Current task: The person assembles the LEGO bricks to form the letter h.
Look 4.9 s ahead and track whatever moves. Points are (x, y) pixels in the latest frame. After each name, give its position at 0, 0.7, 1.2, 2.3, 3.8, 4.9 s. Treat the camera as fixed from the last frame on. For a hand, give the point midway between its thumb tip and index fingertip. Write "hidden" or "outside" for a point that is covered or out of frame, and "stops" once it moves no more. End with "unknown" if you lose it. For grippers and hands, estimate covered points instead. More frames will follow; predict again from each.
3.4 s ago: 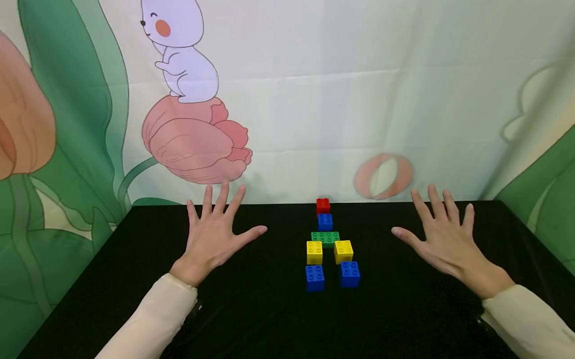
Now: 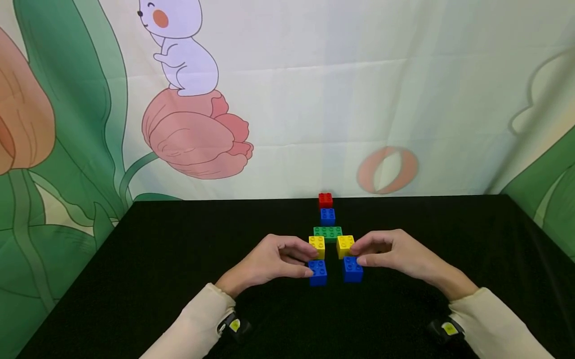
blue square LEGO brick: (353, 269) (353, 270) (352, 270) (337, 253) (319, 262) (319, 263)
right hand: (351, 247) (352, 255) (351, 254) (341, 239) (323, 248) (321, 250)

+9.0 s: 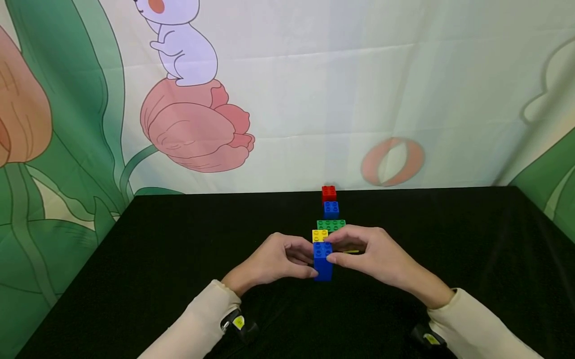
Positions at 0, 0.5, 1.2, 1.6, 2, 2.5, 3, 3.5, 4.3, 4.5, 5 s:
blue square LEGO brick: (323, 273) (320, 269) (306, 250) (298, 242) (289, 235) (284, 233) (282, 233) stops
blue square LEGO brick: (323, 256) (320, 250) (304, 230) (295, 222) (286, 217) (281, 216) (280, 214) (279, 217) stops
left hand: (314, 257) (311, 251) (299, 237) (291, 228) (284, 222) (279, 220) stops
right hand: (325, 243) (331, 234) (346, 220) (351, 218) (353, 218) (352, 223) (350, 228) stops

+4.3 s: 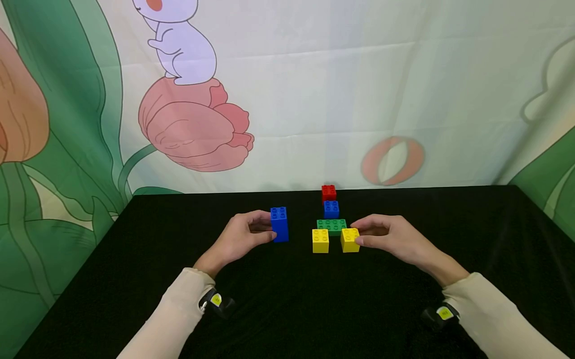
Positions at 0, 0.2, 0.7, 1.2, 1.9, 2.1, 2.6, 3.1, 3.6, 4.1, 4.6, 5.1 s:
left hand: (277, 223) (276, 222) (275, 221) (274, 217) (272, 198) (278, 197) (303, 199) (317, 205) (318, 219) (320, 227) (319, 230) (318, 232)

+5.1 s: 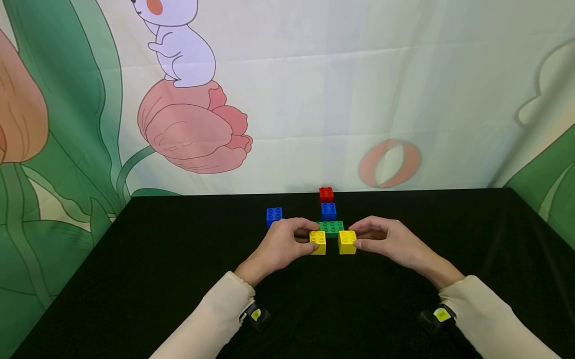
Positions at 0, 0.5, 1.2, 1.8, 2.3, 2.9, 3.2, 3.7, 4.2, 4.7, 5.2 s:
yellow square LEGO brick: (318, 242) (320, 241) (328, 232) (339, 223) (345, 226) (348, 229) stops
left hand: (316, 233) (317, 234) (325, 224) (334, 216) (341, 218) (343, 221) stops

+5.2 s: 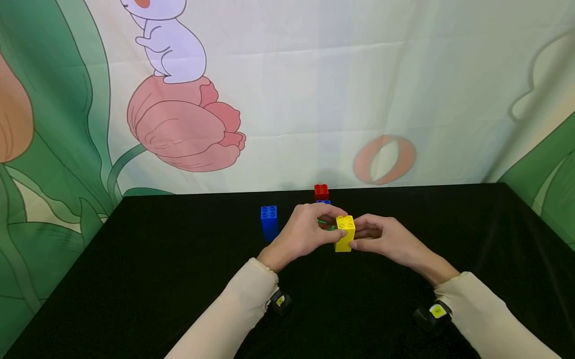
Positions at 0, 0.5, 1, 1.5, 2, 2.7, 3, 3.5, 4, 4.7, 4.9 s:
left hand: (341, 222) (341, 222) (341, 222) (341, 221) (339, 215) (330, 201) (313, 199) (283, 190) (271, 203) (270, 215) (270, 216)

